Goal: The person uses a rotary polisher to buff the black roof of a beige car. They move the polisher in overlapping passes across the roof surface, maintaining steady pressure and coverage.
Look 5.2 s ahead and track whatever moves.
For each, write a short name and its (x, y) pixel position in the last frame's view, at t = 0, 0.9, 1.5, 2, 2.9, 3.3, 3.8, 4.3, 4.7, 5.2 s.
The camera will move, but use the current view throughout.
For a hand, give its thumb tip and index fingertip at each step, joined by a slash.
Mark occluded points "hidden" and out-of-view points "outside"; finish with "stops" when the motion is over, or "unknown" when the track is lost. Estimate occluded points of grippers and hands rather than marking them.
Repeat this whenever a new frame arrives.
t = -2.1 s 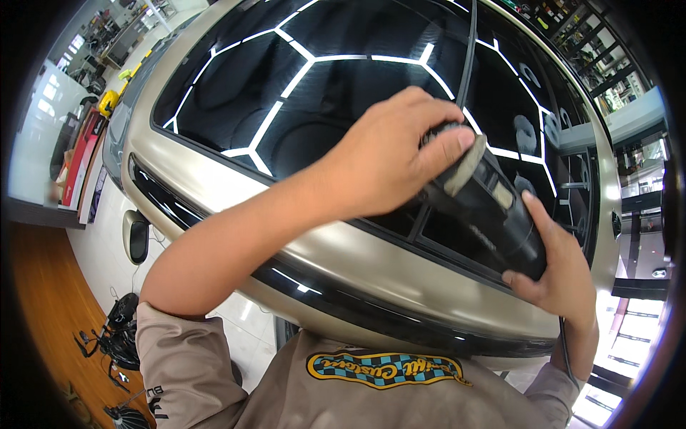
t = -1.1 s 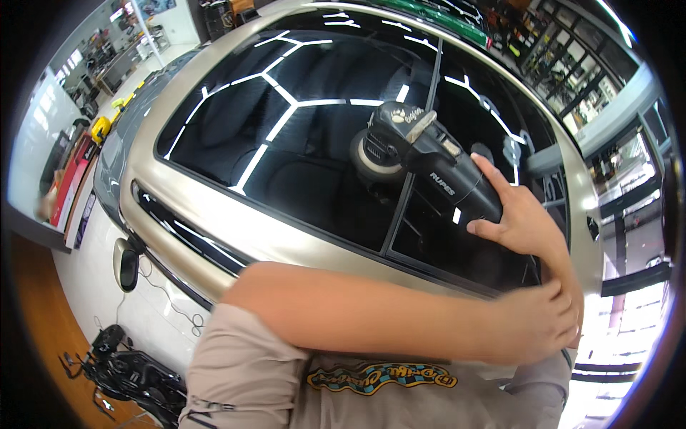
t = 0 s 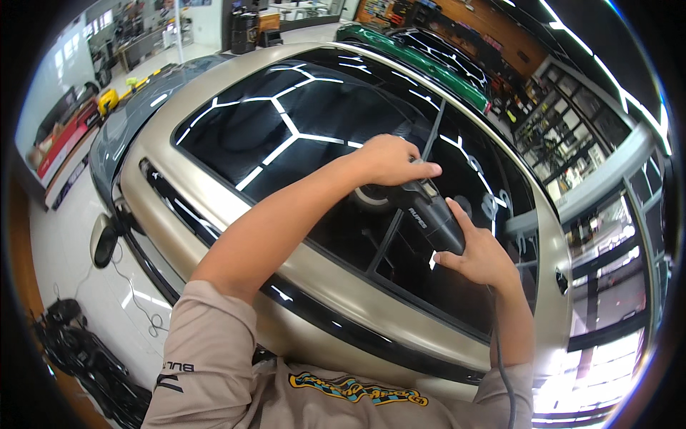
black Rupes rotary polisher: (416, 204) (430, 189) (417, 237) (438, 172) (438, 194) (430, 171) (443, 134) (440, 116) (438, 112) (441, 121)
left hand: (438, 177)/(417, 161) (432, 158)/(418, 144) (416, 205)/(402, 180) (442, 137)/(428, 135) (435, 159)/(422, 144) (401, 112)/(392, 109) (316, 97)/(303, 95) (299, 96)/(288, 94) (294, 95)/(284, 92) (291, 99)/(281, 96)
right hand: (441, 261)/(454, 203) (450, 239)/(458, 185) (444, 291)/(450, 227) (456, 217)/(464, 169) (462, 239)/(465, 185) (456, 224)/(462, 174) (455, 169)/(468, 139) (446, 144)/(455, 117) (443, 141)/(454, 115) (447, 146)/(458, 118)

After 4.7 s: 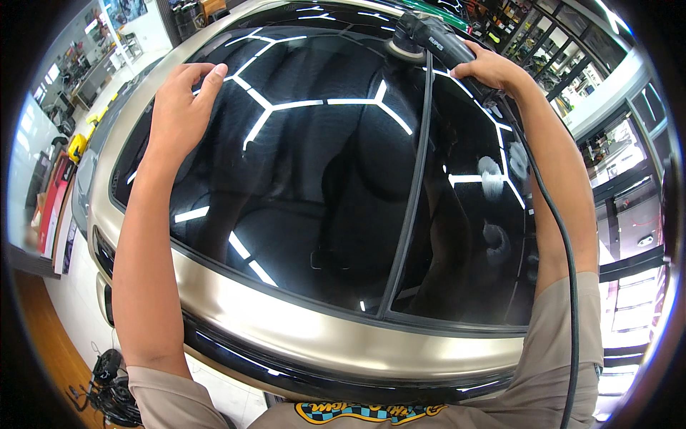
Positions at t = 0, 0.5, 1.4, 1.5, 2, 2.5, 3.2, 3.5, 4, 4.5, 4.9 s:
black Rupes rotary polisher: (437, 40) (445, 50) (440, 48) (442, 46) (450, 67) (448, 53) (444, 55) (442, 50) (451, 62) (451, 64) (464, 113)
left hand: (220, 68)/(211, 69) (218, 74)/(209, 75) (212, 80)/(204, 79) (213, 80)/(205, 79) (219, 80)/(210, 76) (220, 79)/(211, 78) (218, 80)/(211, 83) (218, 80)/(212, 83) (222, 78)/(212, 83) (219, 75)/(212, 79) (214, 69)/(208, 78)
right hand: (455, 76)/(458, 40) (463, 84)/(465, 44) (459, 83)/(463, 47) (461, 81)/(465, 47) (479, 113)/(483, 67) (469, 95)/(473, 55) (468, 95)/(471, 57) (463, 89)/(469, 54) (478, 111)/(486, 68) (477, 110)/(484, 65) (498, 183)/(502, 112)

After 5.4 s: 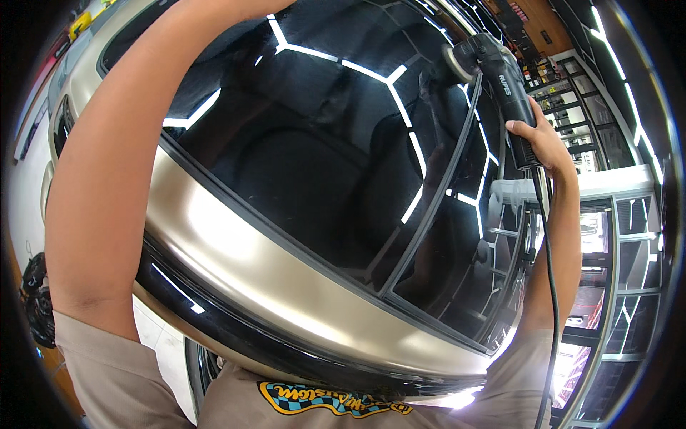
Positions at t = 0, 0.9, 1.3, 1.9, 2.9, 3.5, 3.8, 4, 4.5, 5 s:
black Rupes rotary polisher: (504, 78) (509, 109) (508, 141) (501, 173) (461, 214) (450, 253) (444, 259) (420, 242) (422, 246) (419, 238)
left hand: outside outside outside outside (340, 19)/(330, 12) outside outside outside (426, 152)/(407, 133) (407, 114)/(392, 115)
right hand: (510, 129)/(524, 101) (514, 178)/(536, 130) (511, 229)/(543, 166) (504, 262)/(539, 190) (473, 313)/(515, 226) (448, 354)/(503, 278) (447, 359)/(500, 282) (439, 355)/(488, 268) (433, 345)/(480, 246) (446, 337)/(475, 248)

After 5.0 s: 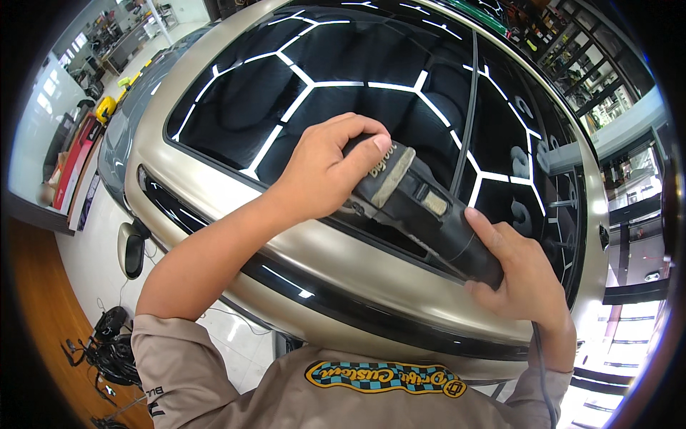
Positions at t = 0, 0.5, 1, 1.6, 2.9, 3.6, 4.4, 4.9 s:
black Rupes rotary polisher: (418, 209) (417, 198) (432, 166) (435, 143) (449, 120) (457, 80) (474, 133) (457, 51)
left hand: (382, 141)/(382, 141) (377, 130)/(379, 134) (397, 99)/(399, 106) (404, 76)/(405, 85) (280, 37)/(271, 38) (284, 34)/(277, 38) (290, 29)/(284, 31) (291, 33)/(280, 32)
right hand: (471, 286)/(466, 208) (471, 276)/(463, 192) (480, 249)/(477, 160) (478, 227)/(479, 140) (497, 204)/(495, 119) (492, 149)/(493, 81) (509, 212)/(513, 128) (485, 103)/(488, 52)

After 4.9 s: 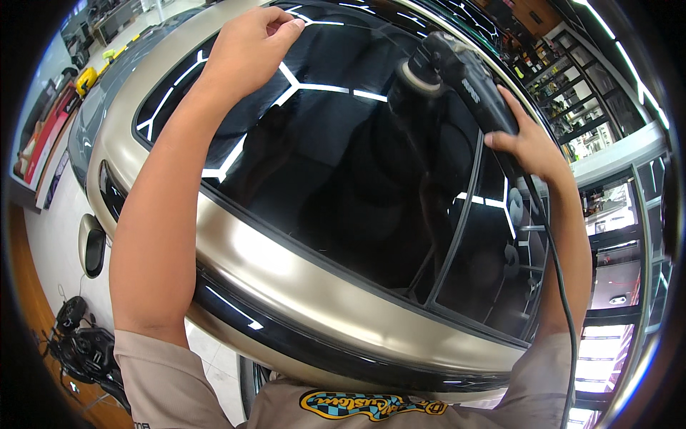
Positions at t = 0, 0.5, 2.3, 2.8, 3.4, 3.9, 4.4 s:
black Rupes rotary polisher: (469, 79) (466, 51) (497, 73) (456, 37) (489, 65) (443, 38) (479, 65)
left hand: (298, 25)/(283, 23) (295, 26)/(282, 23) (299, 26)/(286, 25) (296, 32)/(285, 33) (289, 28)/(279, 30) (276, 34)/(268, 37) (284, 31)/(273, 32)
right hand: (490, 140)/(500, 86) (475, 84)/(485, 54) (502, 102)/(513, 78) (468, 71)/(481, 47) (491, 97)/(499, 67) (448, 70)/(461, 39) (484, 99)/(496, 70)

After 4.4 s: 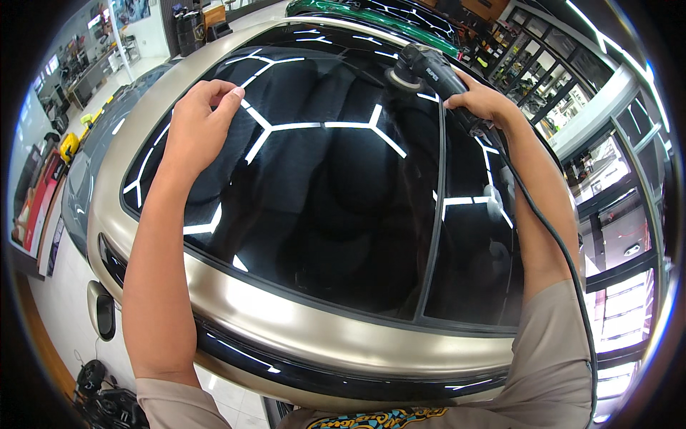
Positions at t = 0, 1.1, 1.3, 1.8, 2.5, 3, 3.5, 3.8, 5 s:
black Rupes rotary polisher: (434, 72) (408, 63) (411, 75) (458, 87) (434, 85) (421, 131) (413, 92) (396, 200) (433, 279)
left hand: (238, 90)/(230, 90) (239, 89)/(230, 91) (238, 86)/(230, 88) (240, 90)/(233, 93) (246, 91)/(236, 89) (265, 94)/(255, 94) (312, 99)/(299, 90) (379, 138)/(363, 127) (410, 218)/(396, 204)
right hand: (445, 105)/(451, 71) (431, 98)/(433, 59) (439, 116)/(439, 70) (477, 127)/(482, 89) (459, 130)/(460, 81) (469, 200)/(462, 123) (450, 149)/(450, 90) (451, 273)/(442, 185) (474, 336)/(473, 265)

